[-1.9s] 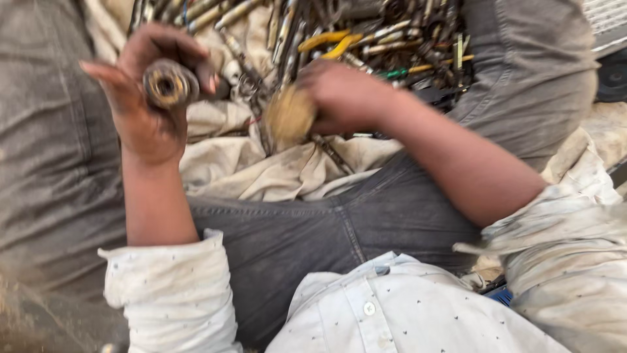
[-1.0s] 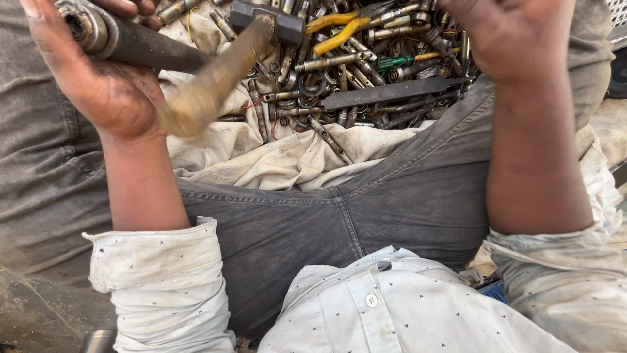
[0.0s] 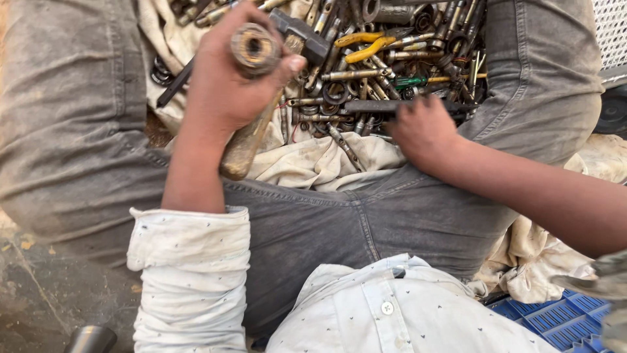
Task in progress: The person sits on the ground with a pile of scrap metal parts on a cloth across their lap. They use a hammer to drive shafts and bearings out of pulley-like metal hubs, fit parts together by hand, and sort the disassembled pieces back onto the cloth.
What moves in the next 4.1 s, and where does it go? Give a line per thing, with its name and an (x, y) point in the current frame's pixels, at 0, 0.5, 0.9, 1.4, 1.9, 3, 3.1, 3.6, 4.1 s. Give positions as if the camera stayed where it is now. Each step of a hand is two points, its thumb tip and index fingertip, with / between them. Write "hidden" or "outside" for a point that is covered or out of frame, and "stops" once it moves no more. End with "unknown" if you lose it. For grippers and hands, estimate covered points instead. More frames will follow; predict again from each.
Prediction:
dark steel pipe: (255, 57) (259, 76) (267, 75) outside outside (224, 26) (236, 45) (240, 77) (245, 79)
T-handled bearing puller: hidden (523, 83) (243, 37) (176, 59) (153, 26) outside (4, 72) (187, 100) (207, 98)
metal shaft with bearing: (254, 46) (254, 64) (265, 80) outside hidden (257, 4) (252, 32) (228, 69) (237, 75)
left hand: (300, 65)/(270, 44) (292, 114)/(287, 37) (191, 87)/outside (130, 24)/(183, 35) outside outside/(51, 44) outside/(75, 44) (211, 106)/(189, 120) (230, 119)/(210, 133)
right hand: (407, 136)/(407, 131) (541, 74)/(561, 40) (322, 84)/(354, 62) (295, 28)/outside outside (224, 53)/outside (237, 70)/(236, 20) (242, 101)/(239, 48) (244, 103)/(240, 64)

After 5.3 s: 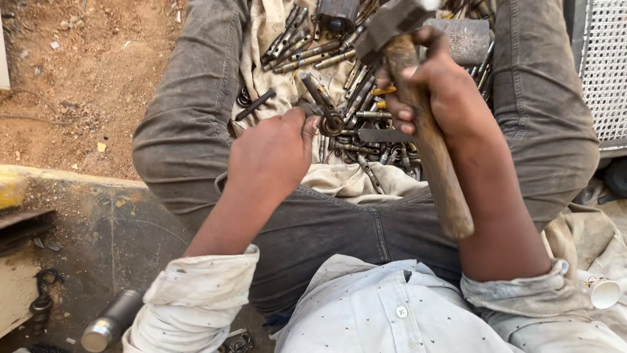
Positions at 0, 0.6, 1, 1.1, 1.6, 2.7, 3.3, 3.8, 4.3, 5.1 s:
wooden-handled hammer: (416, 103) (440, 136) (411, 138) (426, 135) (429, 139) (378, 153) stops
dark steel pipe: hidden (307, 105) (305, 109) (306, 108) hidden (334, 102) (359, 80) (397, 61) (438, 56) (423, 72)
T-handled bearing puller: (289, 118) (261, 124) (255, 121) (254, 119) (259, 128) (234, 85) (262, 76) (266, 80) (283, 80) (305, 80)
metal shaft with bearing: hidden (310, 88) (303, 93) (303, 83) hidden (356, 101) hidden hidden hidden hidden
left hand: (310, 117)/(294, 123) (306, 109)/(284, 114) (300, 99)/(278, 108) (299, 97)/(278, 107) (301, 111)/(284, 117) (196, 48)/(227, 67) (268, 43)/(267, 44) (275, 45)/(268, 48) (296, 80)/(282, 74) (312, 83)/(291, 61)
right hand: (402, 78)/(415, 46) (427, 104)/(428, 32) (355, 99)/(339, 26) (374, 69)/outside (372, 78)/(359, 53) (338, 112)/(358, 85) (356, 77)/(370, 66) (380, 70)/(401, 46) (424, 60)/(461, 42) unknown

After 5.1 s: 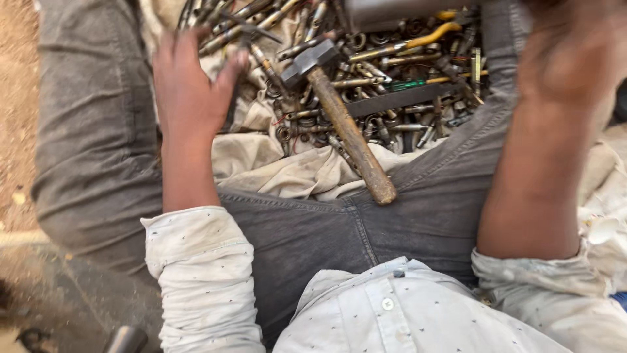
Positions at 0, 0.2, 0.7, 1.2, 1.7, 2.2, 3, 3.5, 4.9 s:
wooden-handled hammer: (340, 116) (340, 116) (340, 116) (340, 116) (340, 116) (340, 116) (340, 116) (340, 116) (355, 105)
dark steel pipe: (387, 33) (382, 41) (328, 85) (273, 106) (217, 86) (228, 82) (233, 74) (241, 66) (246, 79)
T-handled bearing puller: (238, 59) (238, 59) (210, 45) (197, 20) stops
brass-toned shaft with bearing: hidden hidden hidden hidden hidden hidden outside (317, 14) (250, 70)
left hand: (247, 62)/(210, 36) (248, 68)/(213, 46) (220, 69)/(189, 31) (297, 119)/(277, 84) (212, 44)/(219, 68) (236, 88)/(239, 67) (221, 72)/(254, 54) (183, 54)/(261, 36) (278, 74)/(264, 65)

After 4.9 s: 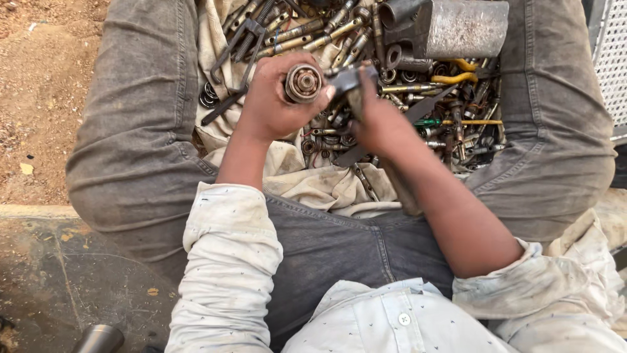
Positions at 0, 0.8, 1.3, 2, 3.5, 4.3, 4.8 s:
wooden-handled hammer: (380, 132) outside (536, 80) (588, 85) (371, 165) stops
dark steel pipe: (299, 90) (307, 72) (309, 67) (308, 66) (323, 134) (211, 135) (284, 97)
brass-toned shaft with bearing: (305, 82) (310, 64) (313, 62) (310, 62) (339, 132) hidden hidden
left hand: (332, 91)/(318, 80) (326, 77)/(316, 63) (328, 78)/(319, 58) (325, 79)/(317, 69) (342, 151)/(350, 119) (241, 120)/(254, 90) (211, 35)/(227, 46)
right hand: (355, 122)/(371, 66) outside (541, 68)/(519, 39) outside (349, 153)/(356, 132) (389, 115)/(396, 92) (412, 101)/(363, 90)

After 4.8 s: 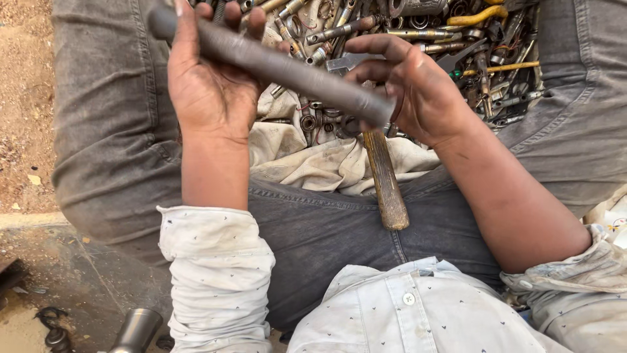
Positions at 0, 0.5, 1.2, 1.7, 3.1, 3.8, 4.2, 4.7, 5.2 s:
wooden-handled hammer: (376, 147) (376, 147) (376, 147) (376, 147) (549, 82) (591, 73) outside outside outside
dark steel pipe: (269, 66) (252, 11) outside stops
brass-toned shaft with bearing: hidden (298, 73) (354, 38) outside outside outside outside outside outside
left hand: (154, 8)/(181, 18) (277, 24)/(239, 2) (372, 69)/(355, 42) (384, 1)/outside outside outside outside outside outside
right hand: (416, 56)/(357, 46) (327, 50)/(325, 36) (381, 84)/(383, 61) (361, 100)/(373, 36) (537, 34)/outside outside outside outside outside

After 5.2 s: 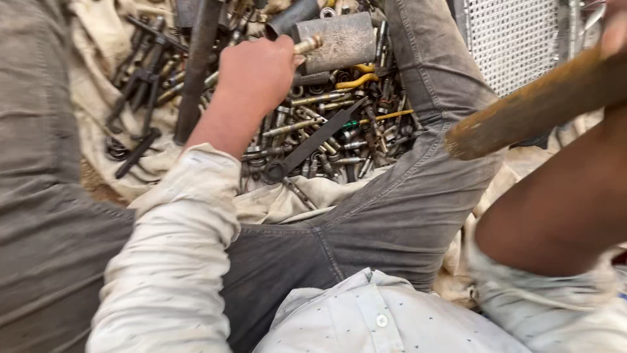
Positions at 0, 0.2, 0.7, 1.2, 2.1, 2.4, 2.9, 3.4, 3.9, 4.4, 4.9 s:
wooden-handled hammer: (568, 93) (367, 89) (418, 92) (432, 82) (354, 103) (549, 58) (492, 65) (418, 82) (408, 78) (363, 100) (359, 146)
brass-toned shaft with bearing: (302, 46) (309, 46) (293, 55) (303, 52) (315, 63) (303, 57) (299, 54) (298, 57) (308, 55) (305, 52) (277, 60)
left hand: (295, 58)/(279, 56) (293, 59)/(280, 55) (284, 68)/(274, 63) (292, 65)/(280, 63) (295, 64)/(287, 59) (293, 69)/(286, 67) (288, 67)/(279, 68) (286, 67)/(278, 66) (294, 75)/(288, 74) (286, 71)/(285, 71) (280, 84)/(256, 81)
right hand: (608, 63)/outside (401, 61)/(410, 25) (437, 63)/(424, 42) (443, 20)/outside (360, 60)/(370, 58) outside/(502, 5) (504, 25)/(473, 35) (400, 62)/(405, 48) (400, 49)/(412, 32) (356, 100)/(378, 68) (343, 129)/(363, 93)

